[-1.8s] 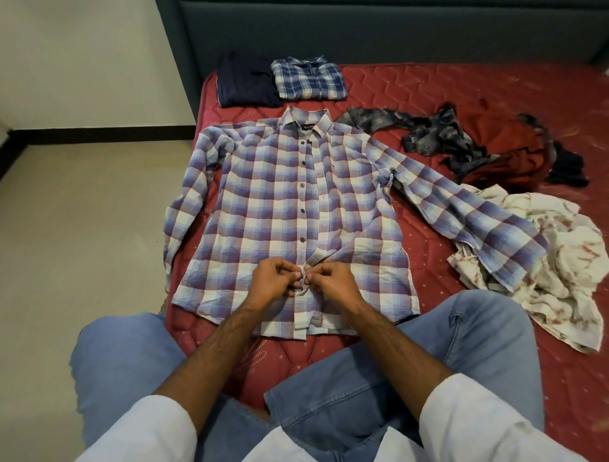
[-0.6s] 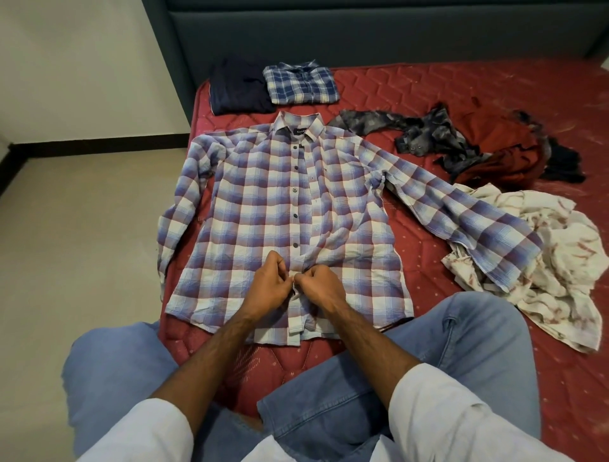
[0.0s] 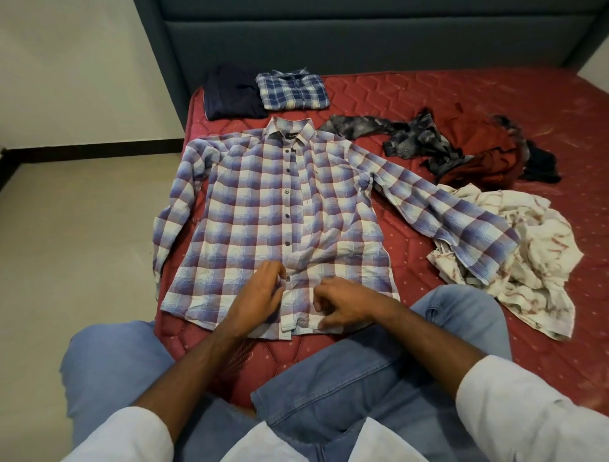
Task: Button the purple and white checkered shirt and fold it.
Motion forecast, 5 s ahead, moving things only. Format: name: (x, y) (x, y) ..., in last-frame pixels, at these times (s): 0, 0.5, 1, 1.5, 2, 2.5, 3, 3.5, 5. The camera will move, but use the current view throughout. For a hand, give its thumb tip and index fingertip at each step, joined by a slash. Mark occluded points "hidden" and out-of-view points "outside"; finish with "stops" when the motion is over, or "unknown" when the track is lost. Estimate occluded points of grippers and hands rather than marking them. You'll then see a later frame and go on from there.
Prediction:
left hand: (283, 287)/(285, 280) (288, 319)/(288, 288) (295, 285)/(292, 283) (288, 253)/(290, 243) (285, 242)/(285, 243) (280, 242)/(284, 242) (286, 240)/(285, 243) (283, 243)/(284, 243) (279, 244)/(277, 236)
right hand: (321, 324)/(321, 308) (328, 324)/(317, 318) (309, 291)/(310, 297) (298, 247)/(308, 251) (301, 235)/(302, 241) (285, 237)/(293, 249) (297, 250)/(296, 253) (300, 250)/(296, 251) (292, 244)/(291, 248)

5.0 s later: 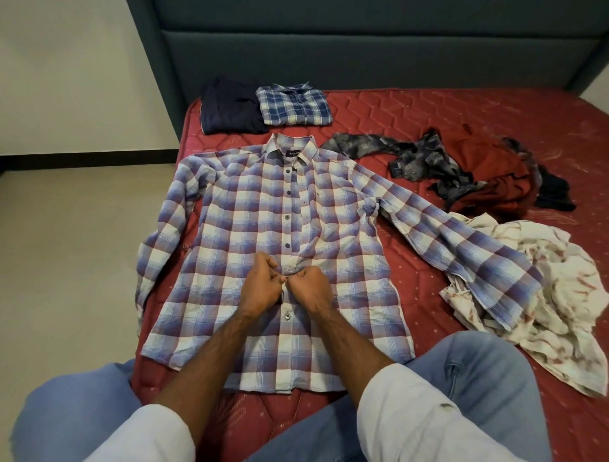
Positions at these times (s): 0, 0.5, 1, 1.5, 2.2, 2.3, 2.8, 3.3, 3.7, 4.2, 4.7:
left hand: (278, 275)/(276, 266) (281, 278)/(279, 267) (288, 275)/(273, 266) (282, 244)/(286, 238) (285, 244)/(286, 243) (285, 244)/(286, 242) (283, 245)/(286, 243) (285, 245)/(287, 243) (285, 241)/(286, 244) (283, 243)/(282, 241) (284, 244)/(280, 240)
right hand: (292, 277)/(291, 281) (296, 283)/(292, 283) (316, 239)/(315, 239) (294, 250)/(308, 249) (294, 246)/(294, 243) (294, 248)/(293, 245) (294, 247)/(293, 245) (299, 247)/(293, 246) (287, 244)/(290, 247) (292, 245)/(292, 247) (298, 220)/(300, 225)

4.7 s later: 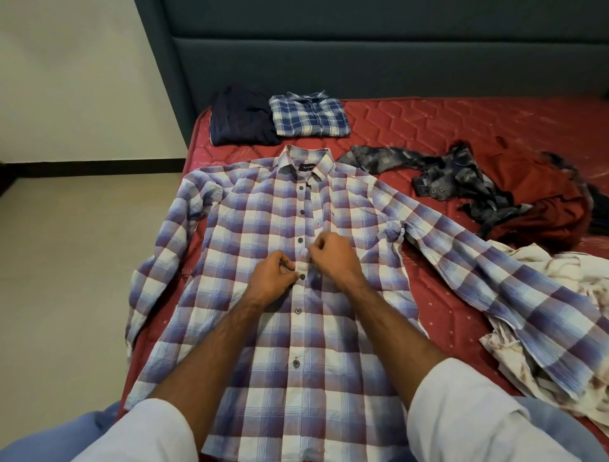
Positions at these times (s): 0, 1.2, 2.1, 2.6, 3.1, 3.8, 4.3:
left hand: (295, 271)/(291, 267) (294, 243)/(299, 239) (293, 242)/(298, 239) (294, 242)/(297, 239) (300, 232)/(298, 239) (293, 243)/(288, 235) (302, 230)/(299, 220)
right hand: (311, 245)/(314, 250) (320, 236)/(328, 229) (306, 238)/(306, 239) (308, 241)/(306, 240) (305, 245)/(303, 242) (304, 241)/(302, 244) (293, 208)/(317, 202)

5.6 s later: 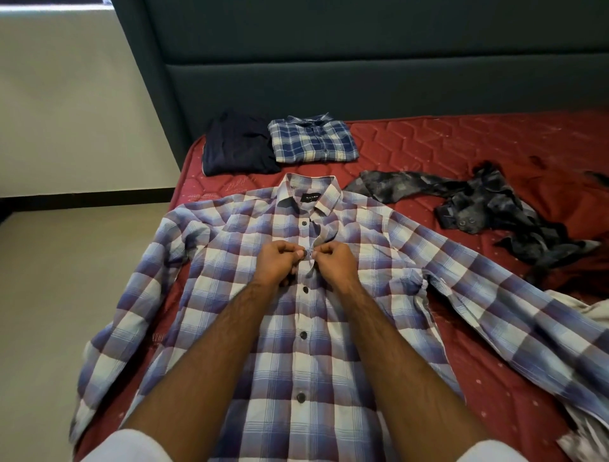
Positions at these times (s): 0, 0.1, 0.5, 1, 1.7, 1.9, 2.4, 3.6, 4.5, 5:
left hand: (298, 253)/(300, 254) (299, 253)/(301, 253) (299, 253)/(301, 253) (300, 255)/(300, 256) (301, 254)/(295, 248) (300, 254)/(292, 247) (301, 250)/(297, 229) (302, 224)/(301, 222) stops
right hand: (317, 252)/(313, 251) (316, 252)/(313, 251) (317, 252)/(313, 250) (310, 259)/(308, 253) (308, 256)/(310, 252) (311, 257)/(310, 253) (317, 215)/(323, 213) (316, 226)/(316, 222) (313, 226)/(321, 216) (309, 228)/(314, 223)

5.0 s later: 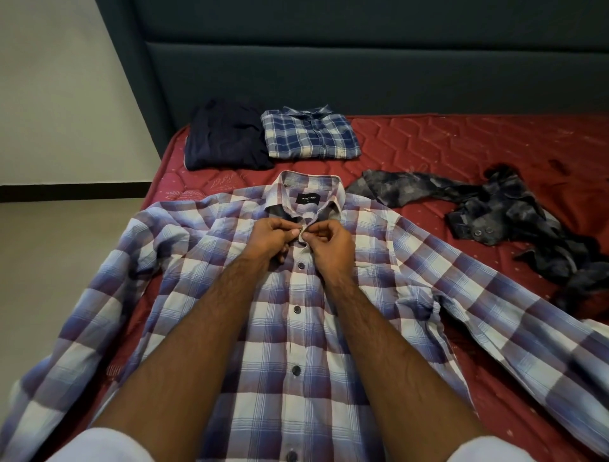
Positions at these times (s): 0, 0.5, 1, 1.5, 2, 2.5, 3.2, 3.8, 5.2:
left hand: (294, 233)/(299, 231) (294, 234)/(296, 232) (296, 234)/(297, 234) (295, 235)/(287, 221) (293, 226)/(303, 208) (299, 203)/(300, 205) (313, 198)/(311, 206) (304, 220)/(304, 222) (305, 220)/(306, 217)
right hand: (304, 234)/(310, 229) (308, 237)/(306, 229) (303, 238)/(311, 225) (306, 235)/(312, 227) (320, 207)/(316, 216) (321, 209)/(320, 215) (309, 217)/(312, 220) (317, 211)/(316, 219) (306, 212)/(308, 222)

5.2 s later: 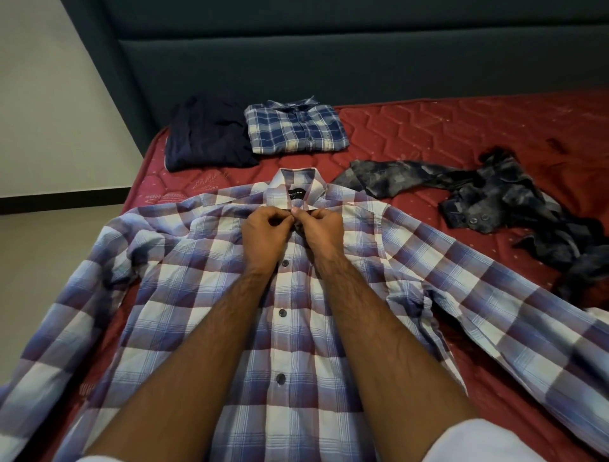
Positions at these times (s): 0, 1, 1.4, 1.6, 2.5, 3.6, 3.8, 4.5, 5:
left hand: (291, 217)/(291, 214) (292, 217)/(293, 214) (288, 215)/(290, 213) (286, 217)/(288, 214) (295, 223)/(290, 219) (298, 220)/(283, 213) (300, 225)/(280, 211) (261, 245)/(271, 231) (99, 347)/(125, 316)
right hand: (290, 209)/(294, 218) (298, 215)/(301, 217) (299, 213)/(324, 204) (297, 214)/(301, 197) (298, 218)/(301, 215) (300, 212)/(300, 215) (302, 214)/(301, 217) (292, 245)/(294, 217) outside

